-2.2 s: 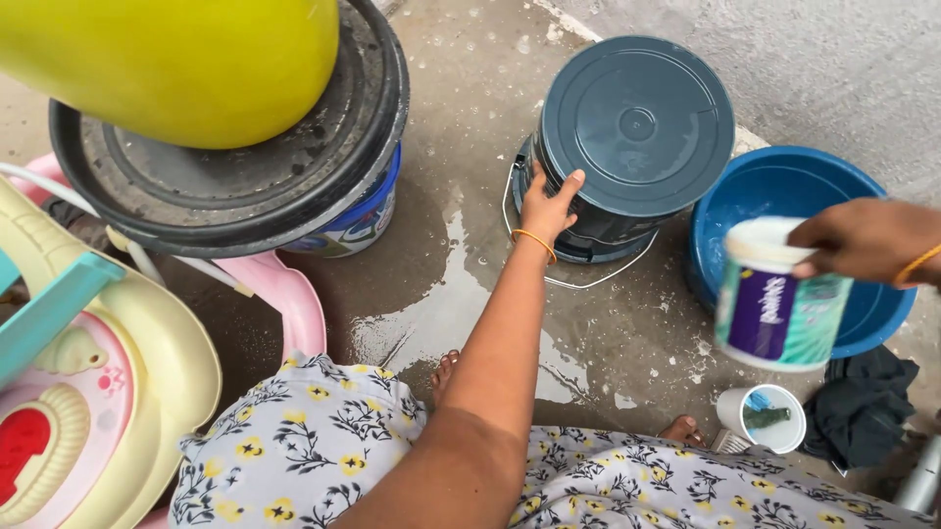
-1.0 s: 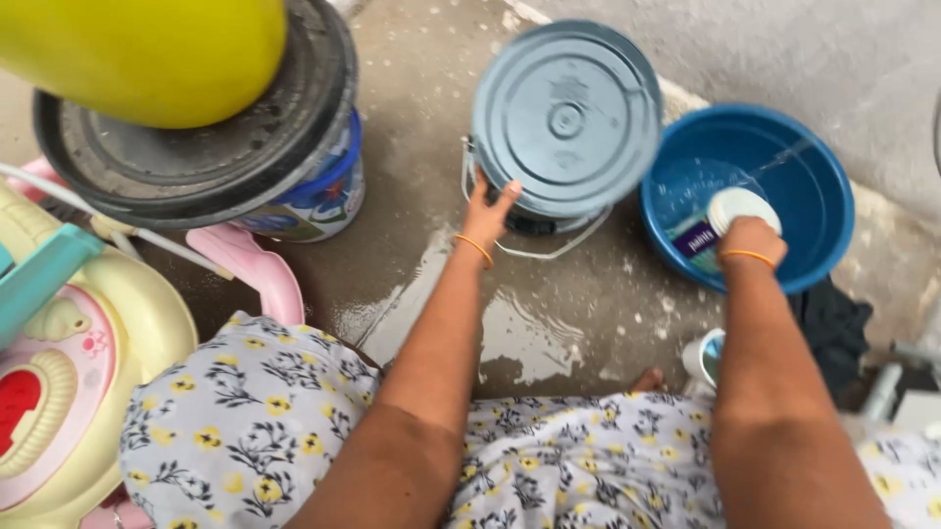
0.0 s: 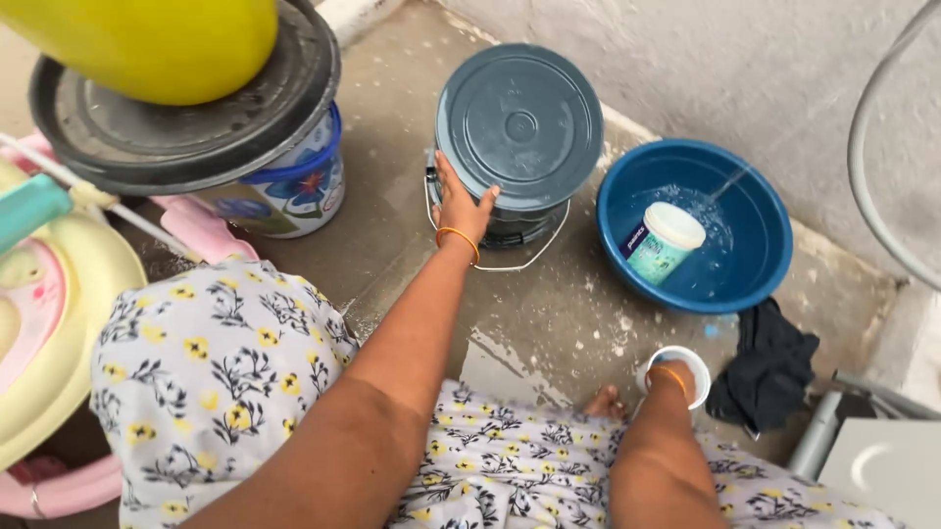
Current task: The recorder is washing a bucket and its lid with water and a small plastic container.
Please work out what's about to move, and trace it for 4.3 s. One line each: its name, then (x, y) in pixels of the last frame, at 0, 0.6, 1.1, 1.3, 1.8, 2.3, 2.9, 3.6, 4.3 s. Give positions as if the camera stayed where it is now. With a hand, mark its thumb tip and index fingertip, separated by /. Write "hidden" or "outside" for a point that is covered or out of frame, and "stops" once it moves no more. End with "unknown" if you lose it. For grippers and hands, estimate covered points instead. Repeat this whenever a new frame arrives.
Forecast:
dark teal bucket with white floral print: (518, 140) (526, 159) (539, 195) (540, 237) (548, 269) (556, 219) (560, 195) (519, 227) (545, 221)
green scrub pad: hidden hidden (645, 241) (634, 237) (631, 277) (651, 245) (676, 166) (608, 201) (564, 325)
left hand: (497, 189)/(432, 152) (498, 223)/(441, 184) (464, 257)/(451, 247) (464, 242)/(469, 257) (473, 255)/(487, 278) (469, 209)/(461, 211) (476, 156)/(448, 172) (452, 186)/(434, 218) (531, 205)/(511, 168)
right hand: (674, 340)/(688, 347) (662, 261)/(671, 266) (664, 223)/(660, 220) (652, 216)/(649, 223) (635, 277)/(631, 279) (650, 246)/(644, 235) (677, 173)/(669, 180) (616, 198)/(618, 199) (567, 335)/(568, 322)

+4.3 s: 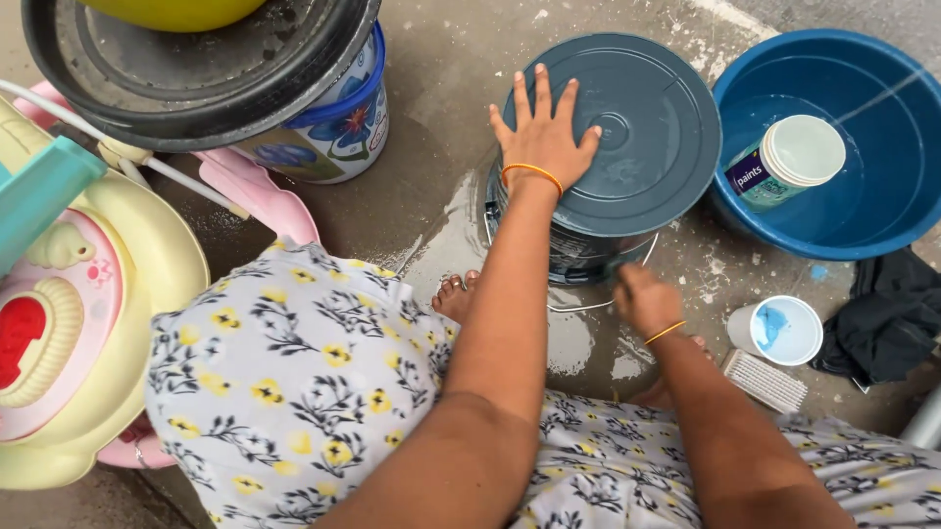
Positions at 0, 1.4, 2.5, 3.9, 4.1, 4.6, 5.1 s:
green scrub pad: (617, 273) (591, 283) (625, 264) (642, 264) (616, 269) (620, 264) (611, 278)
left hand: (594, 131)/(570, 80) (607, 132)/(582, 81) (610, 129)/(588, 81) (619, 133)/(593, 86) stops
right hand: (619, 284)/(622, 269) (598, 303)/(584, 286) (623, 282)/(622, 277) (640, 280)/(637, 277) (616, 290)/(612, 280) (615, 282)/(610, 273) (613, 286)/(614, 283)

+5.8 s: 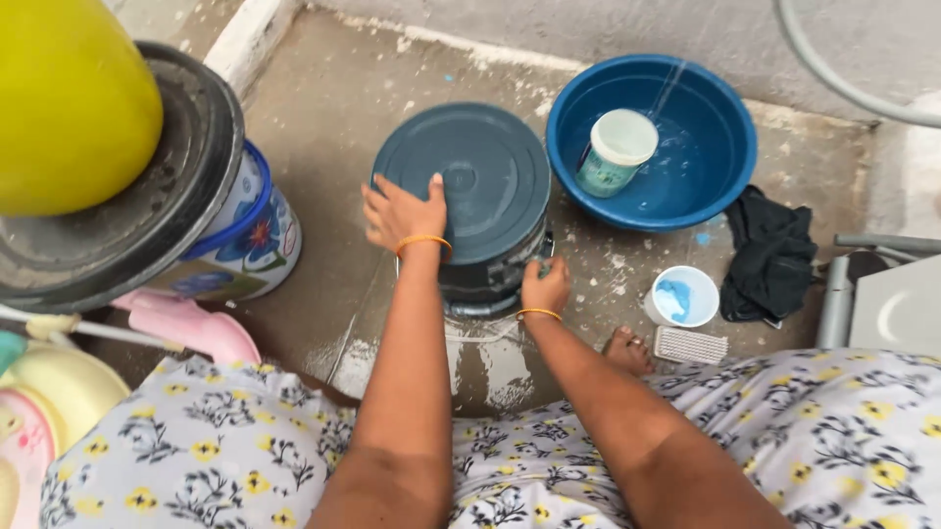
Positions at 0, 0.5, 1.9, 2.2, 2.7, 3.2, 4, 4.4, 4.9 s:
dark teal bucket with white floral print: (466, 198) (463, 179) (471, 177) (478, 184) (434, 214) (439, 207) stops
green scrub pad: (543, 269) (556, 266) (539, 263) (541, 277) (524, 295) (529, 260) (526, 286) (524, 274) (531, 268)
left hand: (436, 179)/(372, 175) (435, 146)/(392, 107) (443, 148)/(405, 109) (443, 126)/(425, 107) (472, 146)/(430, 105) (480, 148)/(440, 102) stops
right hand: (536, 259)/(546, 259) (552, 265)/(556, 255) (541, 264)/(549, 253) (545, 255)/(551, 240) (526, 277)/(524, 276) (526, 256)/(527, 250) (531, 262)/(527, 265) (524, 274)/(526, 255) (523, 275)/(529, 260)

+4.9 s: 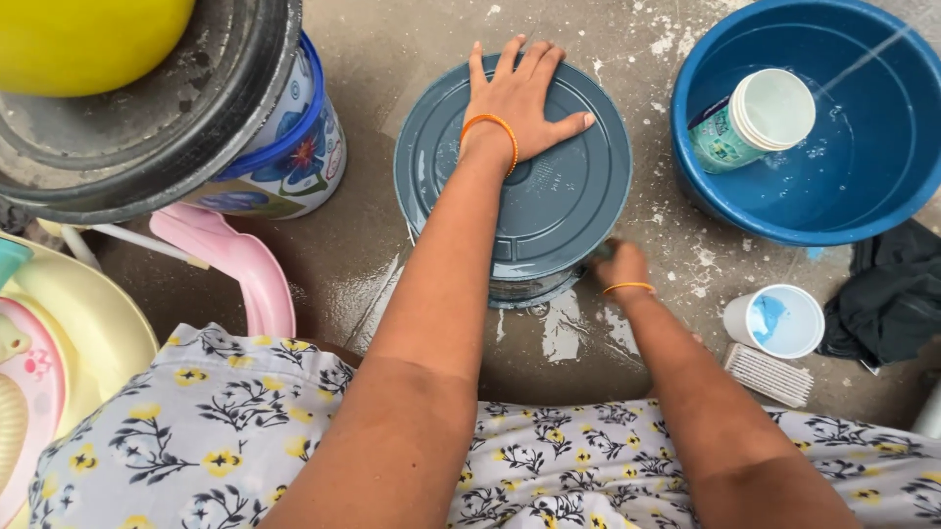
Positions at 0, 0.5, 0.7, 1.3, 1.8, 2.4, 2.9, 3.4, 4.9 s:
dark teal bucket with white floral print: (513, 178) (513, 177) (513, 177) (507, 182) (505, 182) (499, 184) (497, 182) (495, 157) (516, 136)
small white, green and purple paint container: (751, 121) (751, 121) (751, 121) (751, 121) (751, 121) (751, 121) (751, 121) (751, 121) (731, 143)
green scrub pad: (601, 254) (592, 261) (587, 268) (587, 270) (582, 274) (572, 281) (568, 285) (487, 288) (619, 263)
left hand: (588, 124)/(556, 49) (587, 123)/(553, 49) (587, 124)/(555, 50) (583, 129)/(552, 56) (583, 130)/(554, 57) (581, 138)/(558, 67) (582, 127)/(550, 47) (616, 138)/(576, 61) (627, 102)/(588, 30)
right hand: (591, 260)/(601, 244) (590, 266)/(597, 248) (579, 273)/(586, 257) (585, 272)/(587, 261) (581, 275)/(583, 263) (572, 282)/(573, 272) (559, 286)/(566, 273) (494, 302)/(499, 294) (760, 135)/(764, 141)

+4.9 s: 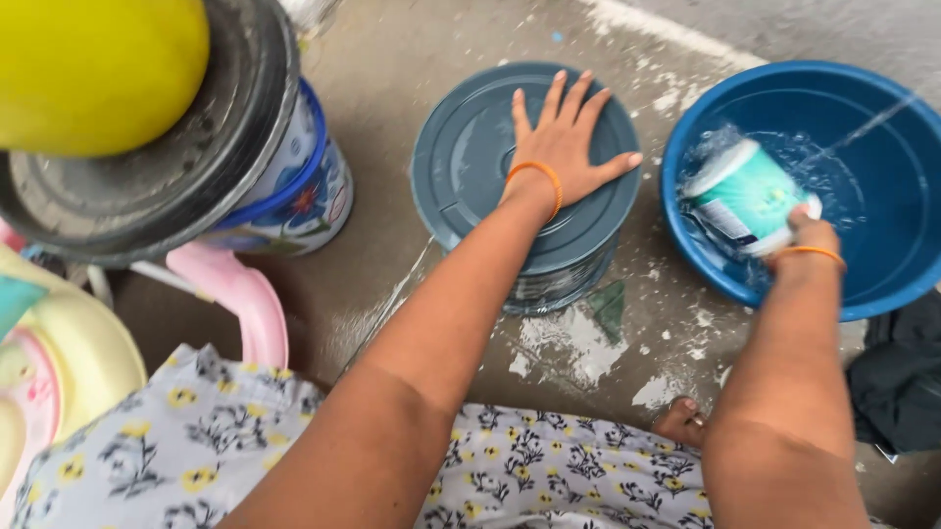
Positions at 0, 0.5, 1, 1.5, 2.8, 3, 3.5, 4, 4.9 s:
dark teal bucket with white floral print: (529, 181) (542, 172) (584, 159) (593, 159) (578, 169) (566, 163) (577, 172) (579, 183) (579, 183)
small white, green and purple paint container: (750, 198) (826, 198) (801, 391) (654, 399) (772, 320) (767, 288) (705, 435) (643, 402) (632, 401)
left hand: (638, 162)/(602, 90) (620, 149)/(609, 99) (664, 319)/(664, 323) (577, 279)/(581, 279) (568, 311)/(560, 311) (571, 301)/(558, 303) (524, 303)/(528, 296) (504, 292)/(516, 296) (510, 287)/(521, 294)
right hand: (781, 193)/(785, 198) (814, 198)/(851, 175) (803, 390)/(802, 336) (669, 434)/(656, 401) (785, 345)/(767, 316) (787, 320)/(780, 298) (712, 441)/(697, 425) (648, 442)/(651, 418) (602, 417)/(625, 406)

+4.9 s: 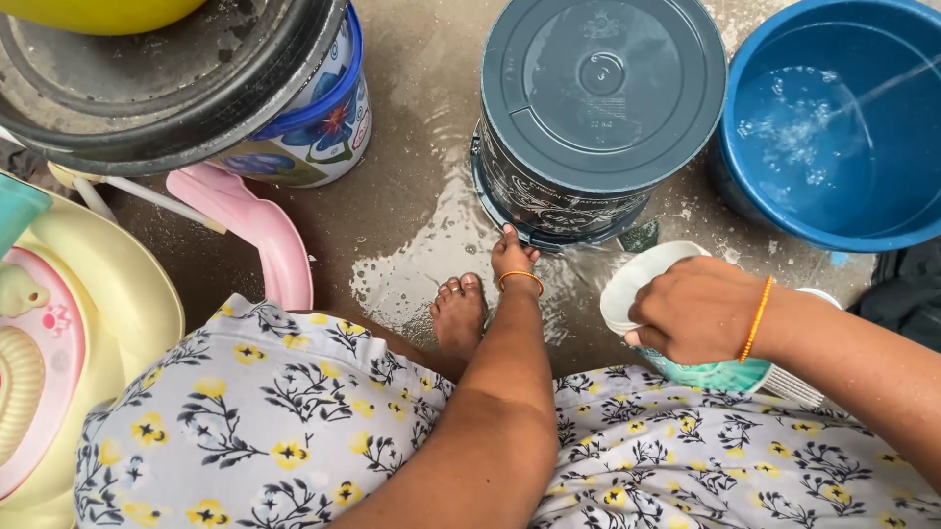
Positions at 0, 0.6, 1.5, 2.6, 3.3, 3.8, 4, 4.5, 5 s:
dark teal bucket with white floral print: (591, 110) (601, 97) (615, 89) (584, 44) (548, 51) (535, 74) (568, 83) (593, 100) (606, 97)
small white, green and purple paint container: (676, 320) (757, 337) (883, 156) (810, 173) (819, 147) stops
left hand: (506, 225)/(516, 233) (498, 209)/(507, 222) (455, 127)/(474, 140) (431, 161)/(455, 138) (464, 187)/(486, 164) (459, 225)/(475, 199) (463, 234)/(470, 217) (474, 216)/(453, 211) (474, 203)/(466, 192)
right hand: (637, 340)/(656, 330) (671, 322)/(700, 313) (857, 162)/(894, 165) (775, 190)/(765, 194) (532, 213)/(517, 202) (496, 248)/(497, 259) (474, 237)/(474, 251) (483, 224)/(472, 232) (480, 227)/(469, 241)

